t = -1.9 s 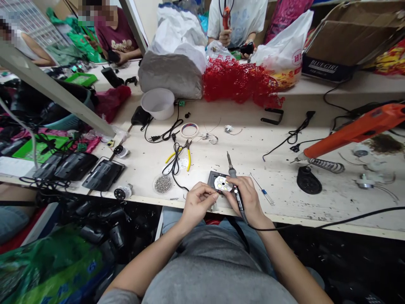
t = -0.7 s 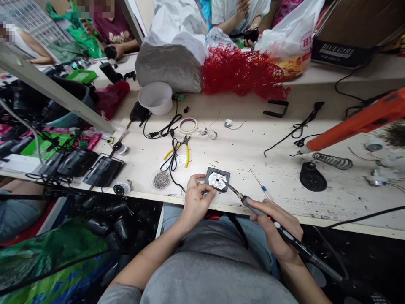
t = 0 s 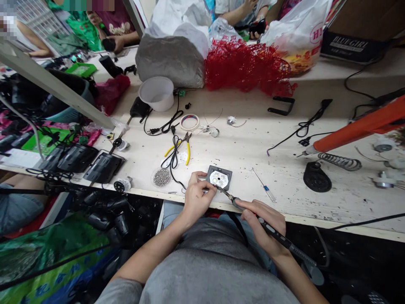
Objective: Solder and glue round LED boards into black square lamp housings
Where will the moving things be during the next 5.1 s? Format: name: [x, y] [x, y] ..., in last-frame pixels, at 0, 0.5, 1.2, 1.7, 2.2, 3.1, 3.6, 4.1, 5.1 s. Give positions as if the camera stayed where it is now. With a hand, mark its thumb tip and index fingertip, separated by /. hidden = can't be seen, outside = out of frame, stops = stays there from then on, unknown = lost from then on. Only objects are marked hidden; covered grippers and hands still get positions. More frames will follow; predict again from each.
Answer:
soldering iron: [263, 223] [260, 222] [264, 227] [261, 229] [257, 226] [271, 232] outside [359, 170] [359, 170]
left hand: [213, 188]/[215, 191] [213, 188]/[215, 191] [212, 188]/[215, 190] [214, 187]/[215, 190] [213, 187]/[215, 190] [213, 188]/[215, 190] [216, 185]/[210, 184] [228, 188]/[226, 174] [221, 174]/[222, 168]
right hand: [245, 209]/[235, 202] [243, 208]/[232, 204] [250, 217]/[238, 209] [247, 217]/[236, 210] [244, 213]/[234, 209] [258, 222]/[247, 213] outside [307, 186]/[313, 190] [242, 194]/[246, 190]

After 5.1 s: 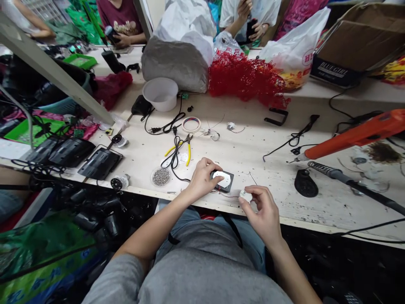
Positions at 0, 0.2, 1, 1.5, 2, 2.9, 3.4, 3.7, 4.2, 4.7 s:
orange electric screwdriver: [356, 135] [356, 135] [356, 135] [356, 135] [356, 135] [356, 135] [356, 135] [356, 135] [341, 132] [328, 156]
small round silver wired component: [246, 196] [240, 189] [237, 182] [233, 181] [227, 182] [218, 180] stops
left hand: [220, 176]/[222, 170] [221, 180]/[222, 174] [219, 176]/[217, 177] [220, 176]/[217, 175] [220, 187]/[218, 177] [224, 192]/[216, 177] [221, 186]/[219, 177] [220, 186]/[219, 178] [159, 177]/[158, 176] [161, 169]/[161, 173]
right hand: [242, 196]/[245, 192] [237, 189]/[240, 182] [233, 182]/[233, 179] [228, 180]/[232, 178] [227, 184]/[225, 179] [226, 185]/[221, 180] [223, 185]/[223, 177] [268, 169]/[279, 163] [297, 134]/[327, 122] [284, 155]/[296, 144]

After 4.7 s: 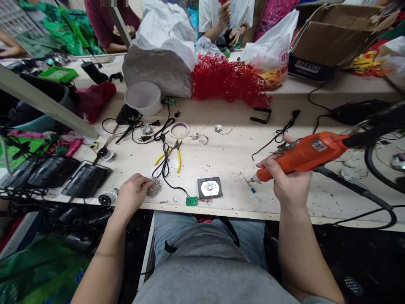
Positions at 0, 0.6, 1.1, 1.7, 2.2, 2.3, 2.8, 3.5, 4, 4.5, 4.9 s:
orange electric screwdriver: [304, 155] [283, 166] [275, 179] [278, 185] [263, 193] [276, 186] [310, 223] [397, 248] hidden hidden [259, 164]
left hand: [151, 180]/[152, 184] [150, 179]/[151, 180] [148, 181]/[149, 185] [145, 182]/[149, 182] [153, 185]/[156, 187] [148, 185]/[153, 186] [196, 196]/[192, 193] [217, 203]/[211, 201] [218, 202]/[213, 202] [225, 212]/[223, 191] [207, 189]/[202, 195]
right hand: [265, 156]/[276, 145] [247, 170]/[265, 145] [245, 176]/[269, 150] [250, 179]/[273, 156] [249, 181]/[270, 158] [246, 179]/[266, 159] [304, 210]/[311, 187] [295, 223]/[305, 202] [297, 229]/[303, 203] [304, 239]/[320, 211] [304, 188]/[236, 146]

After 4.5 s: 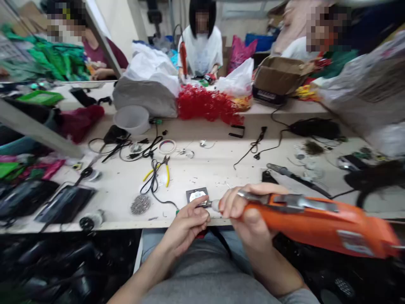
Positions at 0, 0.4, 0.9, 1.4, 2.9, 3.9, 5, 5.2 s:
orange electric screwdriver: [304, 220] [227, 168] [218, 173] [210, 174] [216, 187] [197, 176] [251, 157] [258, 179]
left hand: [210, 217]/[209, 200] [194, 200]/[190, 207] [196, 200]/[193, 207] [195, 200]/[195, 205] [189, 201]/[192, 206] [194, 207]/[194, 193] [199, 203]/[200, 190] [199, 200]/[201, 193]
right hand: [252, 215]/[258, 193] [253, 182]/[211, 157] [238, 180]/[203, 164] [228, 181]/[200, 170] [242, 204]/[193, 180] [212, 185]/[184, 172] [272, 163]/[238, 154] [285, 191]/[236, 169]

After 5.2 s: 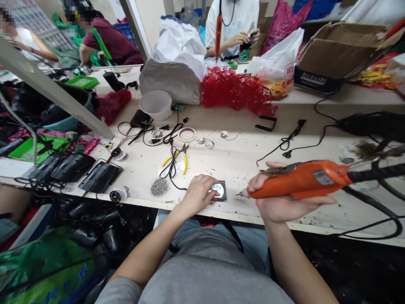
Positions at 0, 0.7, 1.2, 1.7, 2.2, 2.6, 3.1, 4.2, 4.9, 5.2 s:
orange electric screwdriver: [297, 181] [251, 179] [241, 177] [233, 176] [251, 176] [253, 176] [277, 169] [283, 178] [257, 171] [252, 171]
round white LED board: [217, 190] [219, 189] [217, 187] [214, 185] [211, 182] [202, 183] [202, 184] [218, 190] [215, 189] [215, 188]
small green circuit board with cord: hidden hidden hidden hidden [204, 203] [197, 205] [193, 206] hidden hidden hidden
left hand: [215, 191]/[219, 185] [217, 189]/[220, 187] [216, 190]/[217, 191] [213, 186]/[216, 189] [207, 180]/[208, 174] [200, 186]/[202, 176] [200, 187]/[200, 176] [216, 189]/[220, 184] [216, 192]/[218, 184] [217, 192]/[219, 183]
right hand: [339, 202]/[267, 165] [275, 196]/[231, 169] unknown

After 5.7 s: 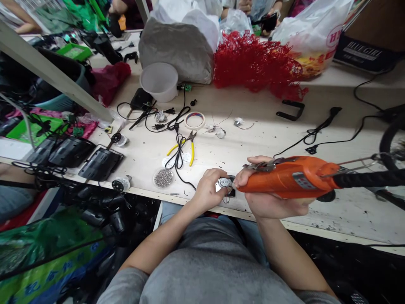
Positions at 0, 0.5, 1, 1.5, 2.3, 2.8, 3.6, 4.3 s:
orange electric screwdriver: [288, 179] [288, 179] [273, 185] [275, 181] [275, 177] [346, 203] [245, 172] [239, 167]
left hand: [226, 188]/[230, 179] [226, 188]/[230, 180] [226, 186]/[230, 179] [227, 185]/[228, 182] [225, 187]/[228, 176] [231, 194]/[231, 190] [218, 189]/[214, 191] [218, 187]/[211, 191]
right hand: [312, 199]/[253, 161] [311, 201]/[249, 163] [273, 189]/[238, 170] [296, 205]/[241, 166] [316, 207]/[239, 162] outside/[272, 171] [276, 189]/[221, 161] [271, 184]/[216, 157]

